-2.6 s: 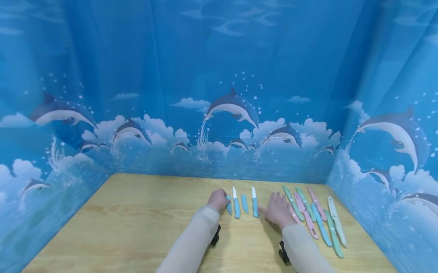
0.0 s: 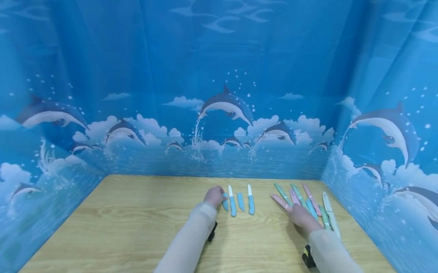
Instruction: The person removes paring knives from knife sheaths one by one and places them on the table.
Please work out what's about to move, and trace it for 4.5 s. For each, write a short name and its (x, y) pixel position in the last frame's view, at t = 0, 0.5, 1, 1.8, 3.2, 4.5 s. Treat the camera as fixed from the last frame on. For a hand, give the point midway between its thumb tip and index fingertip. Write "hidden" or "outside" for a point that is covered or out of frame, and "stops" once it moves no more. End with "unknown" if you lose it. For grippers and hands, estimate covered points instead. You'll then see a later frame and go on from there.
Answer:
pink paring knife: (286, 210) (278, 202) (248, 206) (232, 215) (234, 223) (234, 222)
pink knife sheath: (275, 200) (266, 193) (233, 199) (220, 213) (223, 223) (223, 223)
left hand: (225, 197) (219, 183) (217, 191) (227, 215) (226, 228) (225, 228)

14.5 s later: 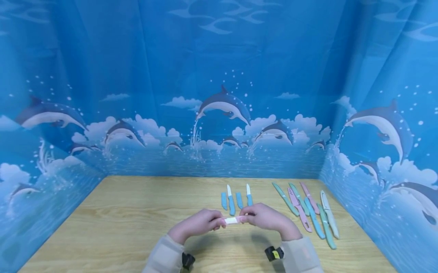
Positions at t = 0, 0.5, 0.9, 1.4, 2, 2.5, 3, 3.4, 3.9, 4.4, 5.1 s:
pink paring knife: (238, 219) (240, 219) (240, 219) (249, 214) (265, 203) (260, 204) (238, 199) (220, 198) (214, 201) stops
pink knife sheath: (222, 221) (221, 221) (221, 221) (211, 216) (201, 209) (203, 206) (203, 198) (202, 198) (203, 201) stops
left hand: (224, 226) (223, 226) (223, 226) (214, 220) (204, 213) (204, 209) (206, 197) (202, 191) (202, 197) unknown
right hand: (239, 221) (239, 221) (240, 220) (250, 215) (264, 206) (260, 206) (238, 204) (219, 201) (213, 204) (214, 207) (215, 207)

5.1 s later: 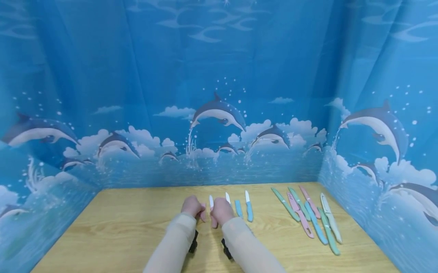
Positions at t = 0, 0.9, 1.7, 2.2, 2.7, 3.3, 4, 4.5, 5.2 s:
green paring knife: (288, 209) (288, 209) (281, 206) (280, 206) (277, 205) (240, 215) (220, 242) (223, 247) (214, 257)
green knife sheath: (277, 194) (277, 194) (277, 195) (274, 195) (270, 195) (233, 203) (217, 227) (219, 233) (218, 234)
left hand: (201, 211) (201, 210) (200, 211) (200, 211) (199, 199) (212, 195) (223, 219) (223, 237) (218, 241)
right hand: (214, 216) (267, 203) (282, 209) unknown

